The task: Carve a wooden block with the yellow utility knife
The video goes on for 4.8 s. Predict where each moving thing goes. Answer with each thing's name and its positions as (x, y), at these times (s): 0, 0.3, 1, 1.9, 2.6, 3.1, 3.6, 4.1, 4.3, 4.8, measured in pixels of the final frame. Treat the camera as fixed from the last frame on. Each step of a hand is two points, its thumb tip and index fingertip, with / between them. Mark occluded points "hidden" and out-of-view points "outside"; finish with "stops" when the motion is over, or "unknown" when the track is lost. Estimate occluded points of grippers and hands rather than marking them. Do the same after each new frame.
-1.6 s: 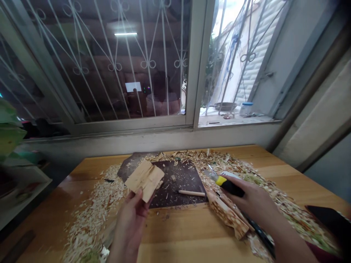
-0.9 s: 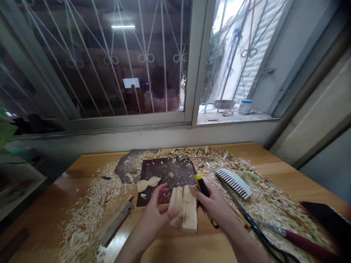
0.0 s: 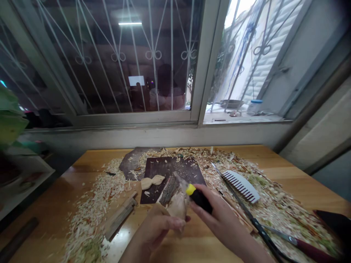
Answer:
wooden block with bark: (175, 199) (170, 192) (174, 194) (170, 196) (173, 193) (174, 194) (174, 194) (170, 198) stops
yellow and black utility knife: (199, 198) (188, 217) (189, 217) (186, 204) (189, 216) (189, 219) (189, 214) (187, 209) (185, 207) (186, 206)
left hand: (181, 222)/(185, 202) (183, 224)/(182, 214) (186, 223)/(186, 211) (184, 203)/(182, 193) (183, 222)/(173, 181) unknown
right hand: (193, 204)/(190, 191) (192, 226)/(184, 219) (192, 221)/(188, 220) (190, 211)/(185, 203) (191, 221)/(190, 222) (190, 224)/(190, 225) (193, 219)/(188, 218) (189, 213)/(184, 208) (189, 212)/(183, 205) (186, 213)/(181, 205)

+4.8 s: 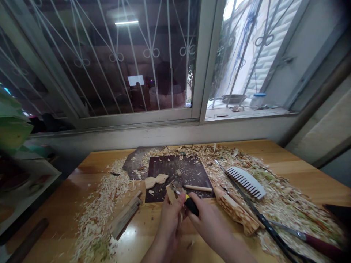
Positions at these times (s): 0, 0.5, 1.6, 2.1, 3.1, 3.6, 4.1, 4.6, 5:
wooden block with bark: (174, 196) (187, 205) (182, 210) (175, 219) (174, 220) (170, 221) stops
yellow and black utility knife: (190, 204) (203, 196) (203, 193) (197, 236) (190, 231) (187, 240) (185, 234) (190, 236) (188, 236)
left hand: (185, 192)/(181, 188) (200, 229)/(186, 187) (184, 229)/(188, 205) (183, 238)/(180, 215) (183, 231)/(179, 219) (182, 229)/(178, 215) (182, 229)/(179, 217) (181, 228)/(177, 212) (184, 230)/(178, 216)
right hand: (191, 211)/(185, 203) (189, 203)/(194, 201) (197, 196)/(197, 197) (198, 246)/(194, 239) (195, 239)/(189, 219) (195, 254)/(181, 208) (190, 241)/(177, 210) (196, 251)/(185, 205) (196, 253)/(187, 207)

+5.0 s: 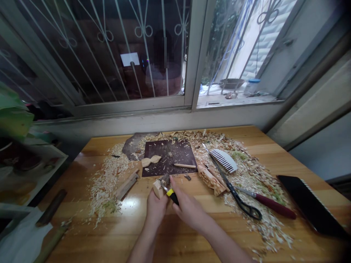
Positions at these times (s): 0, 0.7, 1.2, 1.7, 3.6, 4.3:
wooden block with bark: (161, 187) (161, 185) (169, 173) (163, 180) hidden (183, 208)
yellow and black utility knife: (173, 196) (173, 190) (189, 190) (178, 191) (255, 231) (208, 222)
left hand: (170, 192)/(166, 184) (167, 190)/(165, 182) (174, 178)/(172, 170) (169, 185)/(167, 179) unknown
right hand: (177, 205)/(173, 178) (175, 196)/(174, 173) (183, 184)/(179, 170) (179, 199)/(177, 173) (241, 222)/(244, 202) (211, 231)/(206, 221)

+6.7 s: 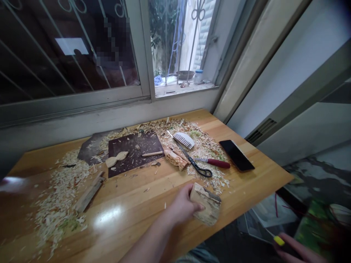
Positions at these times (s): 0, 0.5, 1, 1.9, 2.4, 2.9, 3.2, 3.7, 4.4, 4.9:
wooden block with bark: (206, 204) (198, 187) (178, 182) (150, 199) (149, 199) (148, 199) (148, 198) (147, 198) stops
yellow and black utility knife: hidden hidden (245, 214) (175, 190) (176, 191) (174, 188) (174, 185) (173, 186) (172, 181) (171, 184)
left hand: (204, 211)/(203, 193) (206, 197)/(212, 188) (178, 188)/(174, 173) (153, 199)/(146, 187) (152, 198)/(146, 188) (150, 198)/(144, 188) (150, 199)/(144, 187) (149, 199)/(142, 187) (148, 199)/(142, 186) (147, 196)/(141, 186)

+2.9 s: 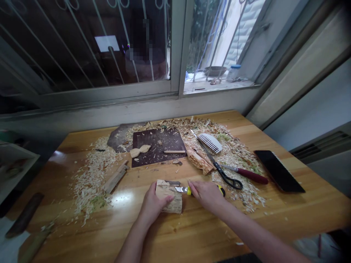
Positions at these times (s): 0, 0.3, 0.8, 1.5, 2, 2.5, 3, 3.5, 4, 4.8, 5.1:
yellow and black utility knife: (197, 191) (197, 189) (196, 189) (195, 184) (194, 187) (195, 186) (196, 183) (196, 185) (196, 187) (193, 194) (194, 195)
right hand: (190, 184)/(192, 189) (190, 182)/(193, 188) (190, 183)/(191, 187) (189, 181)/(191, 185) (189, 181)/(189, 186) (188, 180)/(190, 185) (188, 179)/(191, 184) (189, 181)/(184, 178) (191, 183)/(185, 179) (187, 197)/(177, 184) unknown

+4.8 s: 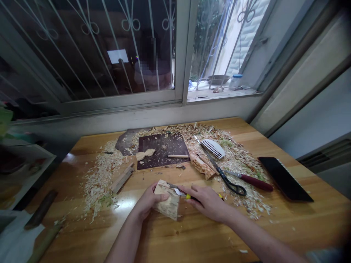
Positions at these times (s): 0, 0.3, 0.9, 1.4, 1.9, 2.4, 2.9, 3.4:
yellow and black utility knife: (195, 197) (196, 198) (197, 200) (195, 202) (195, 196) (192, 200) (185, 198) (191, 196)
left hand: (169, 197)/(170, 187) (170, 199)/(170, 188) (172, 201)/(170, 187) (170, 199)/(168, 187) (171, 197)/(168, 184) (171, 195)/(166, 185) stops

